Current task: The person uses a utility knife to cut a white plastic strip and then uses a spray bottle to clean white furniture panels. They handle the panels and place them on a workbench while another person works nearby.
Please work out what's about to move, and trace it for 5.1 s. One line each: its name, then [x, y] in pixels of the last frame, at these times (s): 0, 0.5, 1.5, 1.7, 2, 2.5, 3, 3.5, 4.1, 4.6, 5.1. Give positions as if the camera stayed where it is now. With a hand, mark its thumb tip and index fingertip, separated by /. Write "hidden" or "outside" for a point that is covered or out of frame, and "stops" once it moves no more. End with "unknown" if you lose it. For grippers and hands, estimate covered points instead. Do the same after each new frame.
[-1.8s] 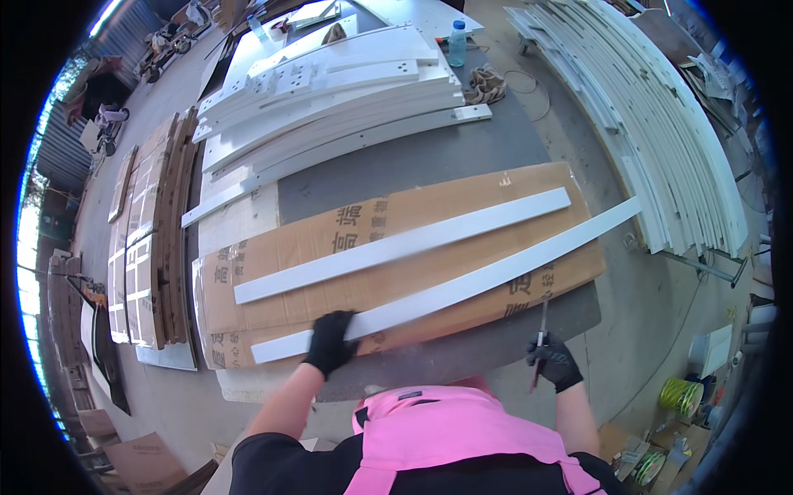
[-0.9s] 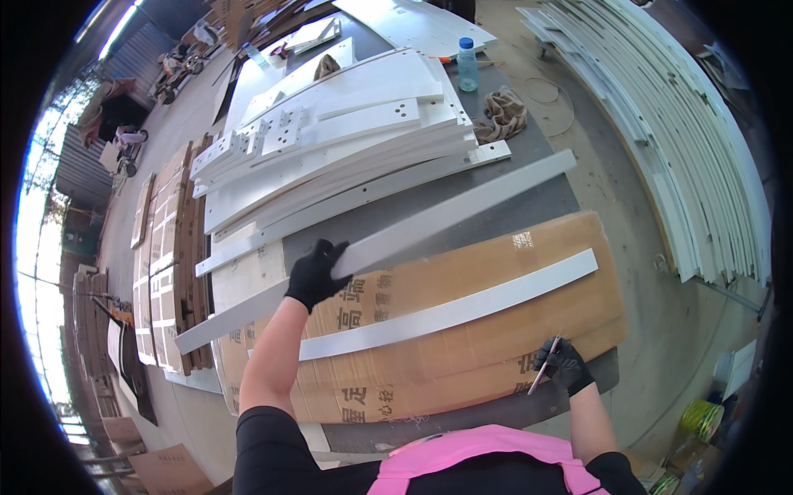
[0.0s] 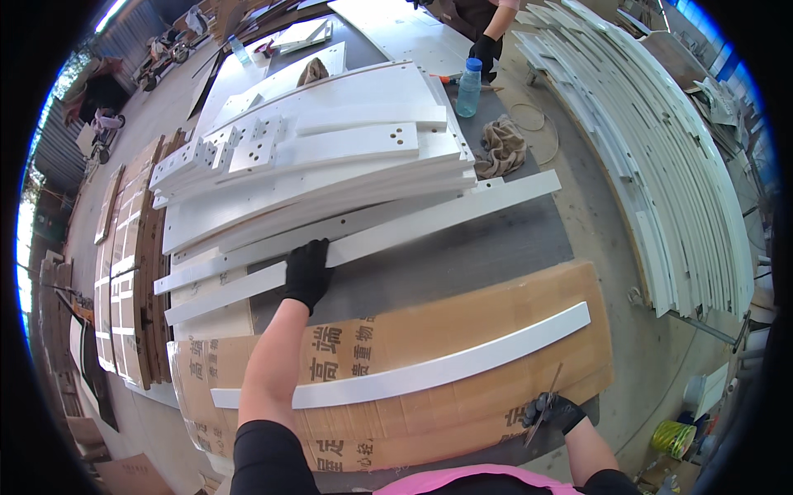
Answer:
long white panel strip: [403, 379] [403, 379] [408, 373] [408, 375] [404, 377] [381, 378] [385, 405] [400, 401] [423, 412] stops
utility knife: [544, 406] [542, 405] [538, 402] [539, 404] [542, 399] [535, 415] [560, 455] [604, 422] [577, 321] [561, 320] [566, 338]
left hand: [329, 270]/[324, 240] [357, 370]/[359, 351] [353, 375]/[355, 358] [352, 376]/[353, 359] [355, 375]/[355, 356] [360, 383]/[348, 356] [328, 426]/[316, 401] [524, 360]/[506, 327] [472, 381]/[464, 359] [477, 383]/[469, 362] [479, 382]/[470, 361]
right hand: [547, 409]/[543, 407] [546, 412]/[538, 403] [540, 409]/[534, 399] [542, 410]/[536, 401] [543, 407]/[538, 398] [543, 399]/[541, 393] [567, 443]/[555, 444] [614, 405]/[600, 404] [575, 324]/[573, 321] [553, 328]/[556, 324] [561, 341]/[565, 340]

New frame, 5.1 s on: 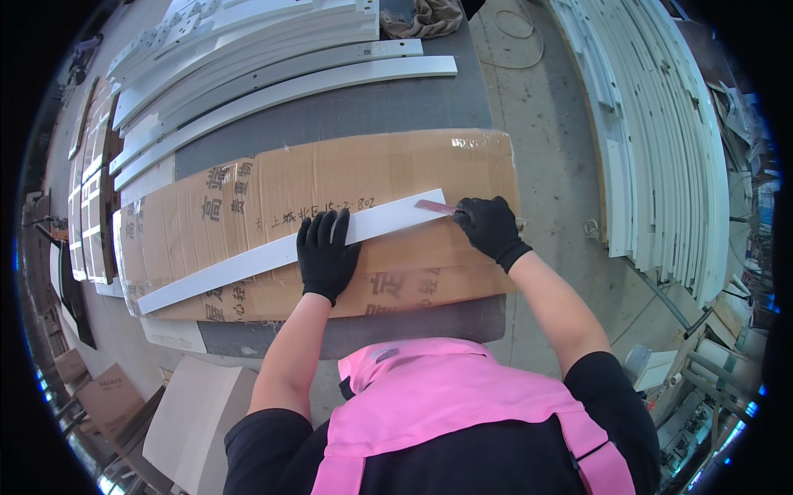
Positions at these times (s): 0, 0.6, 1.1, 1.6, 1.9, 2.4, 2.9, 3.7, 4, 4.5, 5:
long white panel strip: [285, 251] [277, 252] [269, 255] [270, 254] [270, 255] [269, 255] [343, 256] [353, 251] [368, 249] [383, 248] [376, 247]
utility knife: [466, 214] [446, 227] [464, 228] [461, 229] [461, 229] [460, 230] [524, 244] [515, 247] [492, 250] [510, 247] [494, 251]
left hand: [356, 240]/[345, 212] [357, 240]/[346, 212] [359, 239]/[346, 211] [358, 238]/[346, 211] [359, 239]/[346, 212] [359, 238]/[346, 210] [435, 251]/[439, 222] [294, 283]/[295, 253] [325, 276]/[330, 244] [358, 270]/[362, 238] [323, 274]/[321, 242]
right hand: [459, 215]/[465, 217] [436, 227]/[442, 229] [458, 223]/[464, 225] [456, 227]/[462, 229] [455, 228]/[461, 230] [456, 229]/[462, 231] [521, 243]/[515, 245] [507, 246]/[503, 225] [485, 251]/[478, 230] [504, 247]/[505, 225] [492, 247]/[494, 226]

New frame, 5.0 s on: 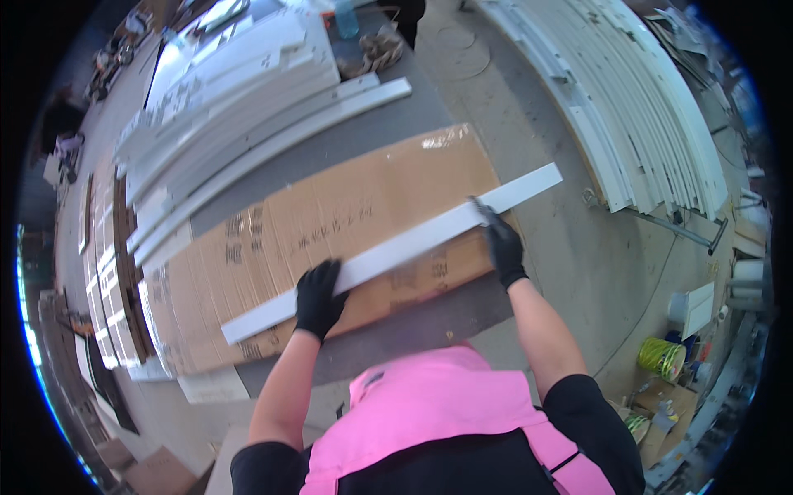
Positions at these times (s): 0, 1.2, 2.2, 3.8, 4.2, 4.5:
long white panel strip: [387, 255] [451, 208] [424, 233] [425, 233] [424, 235] [420, 239]
left hand: [345, 292]/[336, 261] [304, 297]/[298, 275] [311, 312]/[295, 284] [276, 334]/[267, 306] stops
right hand: [487, 224]/[483, 205] [598, 393]/[599, 396] [598, 400]/[590, 396] [490, 222]/[481, 207] [486, 222]/[476, 206] [472, 232]/[462, 212]

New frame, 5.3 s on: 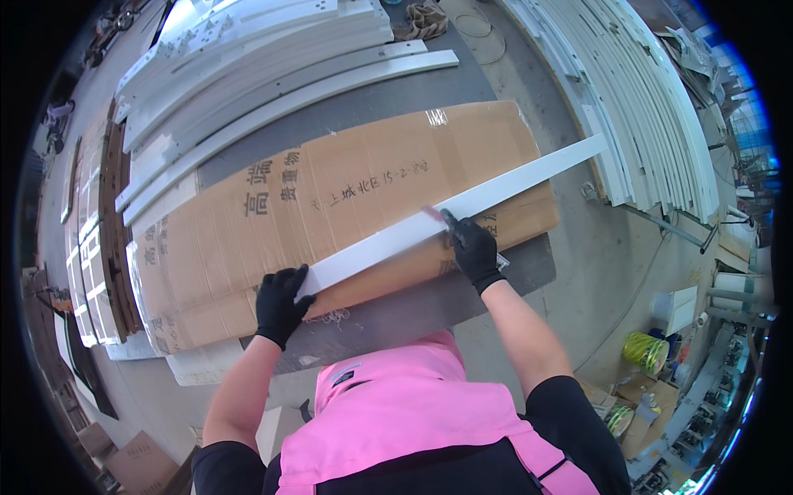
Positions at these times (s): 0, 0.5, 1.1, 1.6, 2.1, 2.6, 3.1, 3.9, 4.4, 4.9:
long white panel strip: [452, 209] [457, 205] [460, 203] [442, 212] [433, 217] [435, 216] [414, 225] [415, 222] [418, 218] [402, 202]
utility knife: [458, 233] [567, 246] [498, 210] [438, 239] [402, 260] [343, 283] [314, 303] [301, 336] [459, 377] [416, 312]
left hand: [309, 300]/[304, 267] [306, 296]/[300, 263] [280, 311]/[271, 278] [285, 307]/[280, 276] [280, 278]/[289, 259] [357, 225]/[381, 234] [345, 233]/[379, 240] [349, 235]/[376, 235] [311, 273]/[324, 227] [276, 349]/[264, 314]
right hand: [454, 234]/[443, 211] [583, 231]/[579, 224] [496, 209]/[498, 188] [433, 239]/[427, 212] [394, 256]/[389, 233] [340, 283]/[332, 259] [306, 303]/[293, 286] [291, 335]/[279, 322] [461, 368]/[459, 367] [404, 317]/[396, 301]

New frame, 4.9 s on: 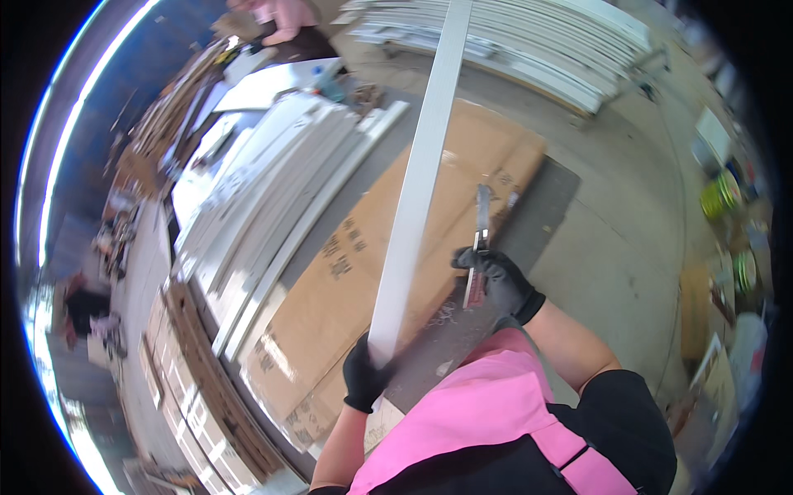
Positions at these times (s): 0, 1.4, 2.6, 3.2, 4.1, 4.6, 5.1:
long white panel strip: [419, 186] [360, 338] hidden [382, 307] [429, 235] [432, 227] [446, 211]
utility knife: [478, 247] [535, 242] [481, 213] [490, 226] [521, 149] [492, 189] [509, 159]
left hand: [400, 357]/[377, 335] [382, 339]/[347, 326] unknown
right hand: [472, 255]/[461, 252] [534, 237]/[528, 245] [478, 220]/[480, 217] [489, 236]/[491, 232] [520, 152]/[511, 142] [492, 195]/[476, 179] [507, 162]/[497, 149]

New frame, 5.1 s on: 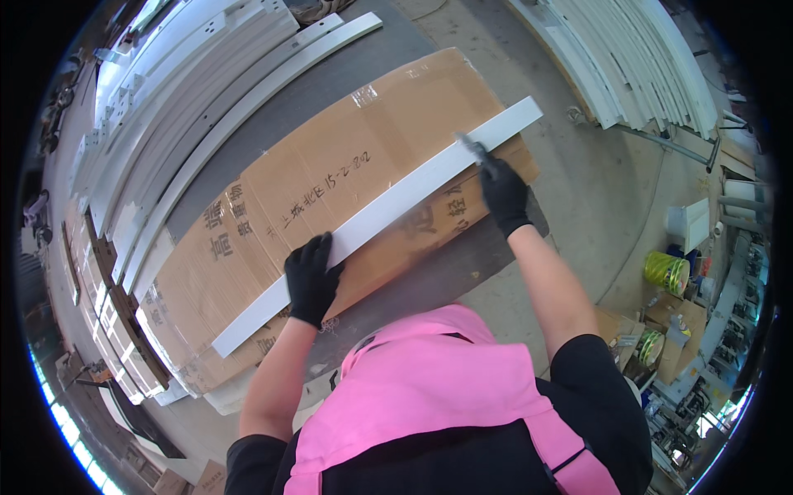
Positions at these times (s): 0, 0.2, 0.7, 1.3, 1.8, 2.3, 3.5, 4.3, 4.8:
long white panel strip: [369, 220] [377, 215] [391, 197] [384, 201] [358, 224] [358, 224] [358, 224] [358, 224] [335, 224]
utility knife: [487, 166] [443, 194] [405, 219] [404, 216] [367, 244] [297, 305] [382, 333] [510, 232] [467, 125]
left hand: [339, 265]/[327, 233] [355, 257]/[344, 225] [338, 264]/[320, 232] [282, 308]/[261, 283] [263, 336]/[237, 312] [249, 376]/[225, 360] [209, 359]/[200, 352] [470, 189]/[469, 180] [293, 289]/[280, 265]
right hand: [482, 167]/[479, 145] [442, 195]/[429, 174] [402, 221]/[391, 198] [396, 218]/[383, 195] [358, 247]/[348, 223] [293, 308]/[271, 291] [377, 324]/[370, 300] [509, 216]/[506, 190] [462, 131]/[454, 113]

